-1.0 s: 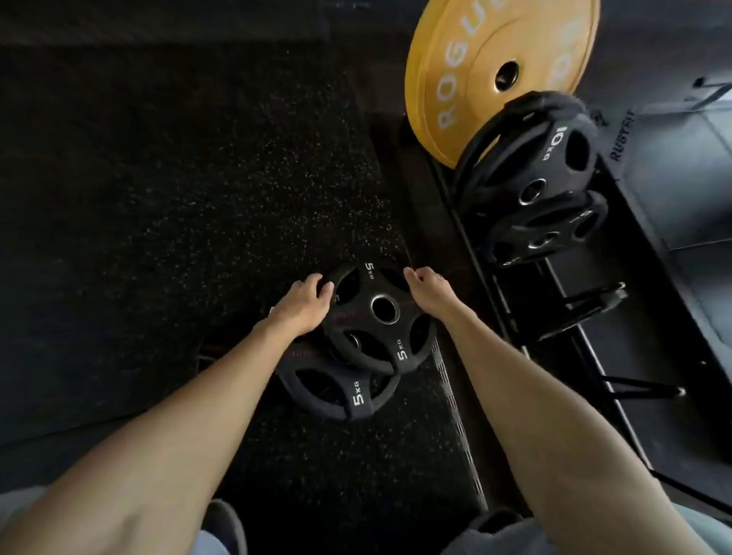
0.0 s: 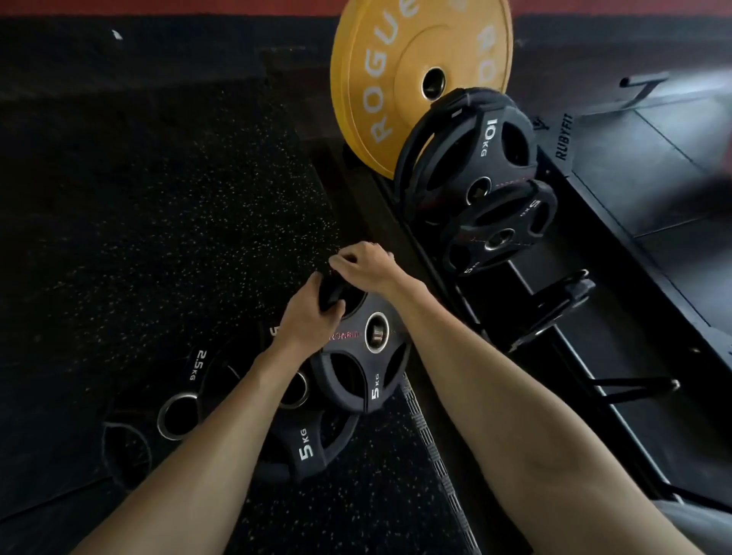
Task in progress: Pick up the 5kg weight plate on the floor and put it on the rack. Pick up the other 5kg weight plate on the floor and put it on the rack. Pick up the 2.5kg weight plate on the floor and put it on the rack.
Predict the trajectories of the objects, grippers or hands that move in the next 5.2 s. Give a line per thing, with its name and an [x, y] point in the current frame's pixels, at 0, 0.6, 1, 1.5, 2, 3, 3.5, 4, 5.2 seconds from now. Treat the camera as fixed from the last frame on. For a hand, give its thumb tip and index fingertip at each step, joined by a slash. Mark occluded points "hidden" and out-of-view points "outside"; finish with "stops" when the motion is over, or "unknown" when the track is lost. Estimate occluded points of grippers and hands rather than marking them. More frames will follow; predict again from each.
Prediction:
black 5kg weight plate: [364, 340] [388, 340] [462, 267] [504, 246] [517, 235] [500, 248] stops
black 5kg weight plate: [286, 395] [286, 395] [286, 395] [286, 395] [286, 395] [294, 394] [363, 333] [518, 265] [516, 270]
black 2.5kg weight plate: [175, 417] [175, 417] [175, 417] [175, 417] [175, 417] [175, 417] [175, 417] [175, 417] [195, 411]
left hand: [342, 300]/[334, 284] [385, 367]/[366, 384] [483, 271]/[454, 291] [504, 243]/[502, 217] [454, 255]/[458, 257] [242, 346]/[229, 351] [319, 301]/[314, 305] [498, 259]/[476, 248] [209, 360]/[205, 362]
right hand: [331, 260]/[344, 283] [359, 282]/[395, 295] [502, 202]/[518, 227] [523, 206]/[550, 200] [465, 248]/[469, 221] [333, 352]/[338, 341] [407, 300]/[408, 267] [581, 239]/[576, 229] [248, 355]/[251, 333]

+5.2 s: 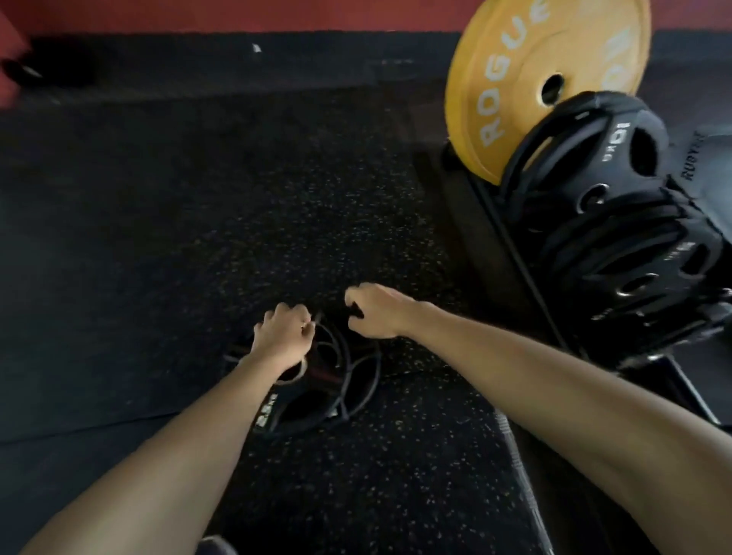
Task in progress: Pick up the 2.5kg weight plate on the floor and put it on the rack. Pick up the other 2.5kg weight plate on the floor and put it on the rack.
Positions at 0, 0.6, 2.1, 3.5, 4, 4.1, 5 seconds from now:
black 2.5kg weight plate: [286, 368] [302, 368] [667, 359] hidden [679, 337] stops
black 2.5kg weight plate: [343, 368] [343, 368] [343, 368] [319, 362] [353, 344] [385, 330] [701, 376]
left hand: [312, 320]/[307, 323] [252, 328]/[234, 349] [659, 367]/[617, 364] [277, 356]/[260, 344] [324, 294]/[322, 316] [361, 283]/[356, 307] [698, 369]/[648, 356]
right hand: [348, 320]/[351, 303] [332, 339]/[327, 316] [727, 359]/[722, 368] [352, 332]/[331, 307] [385, 307]/[364, 275] [424, 293]/[402, 258] outside

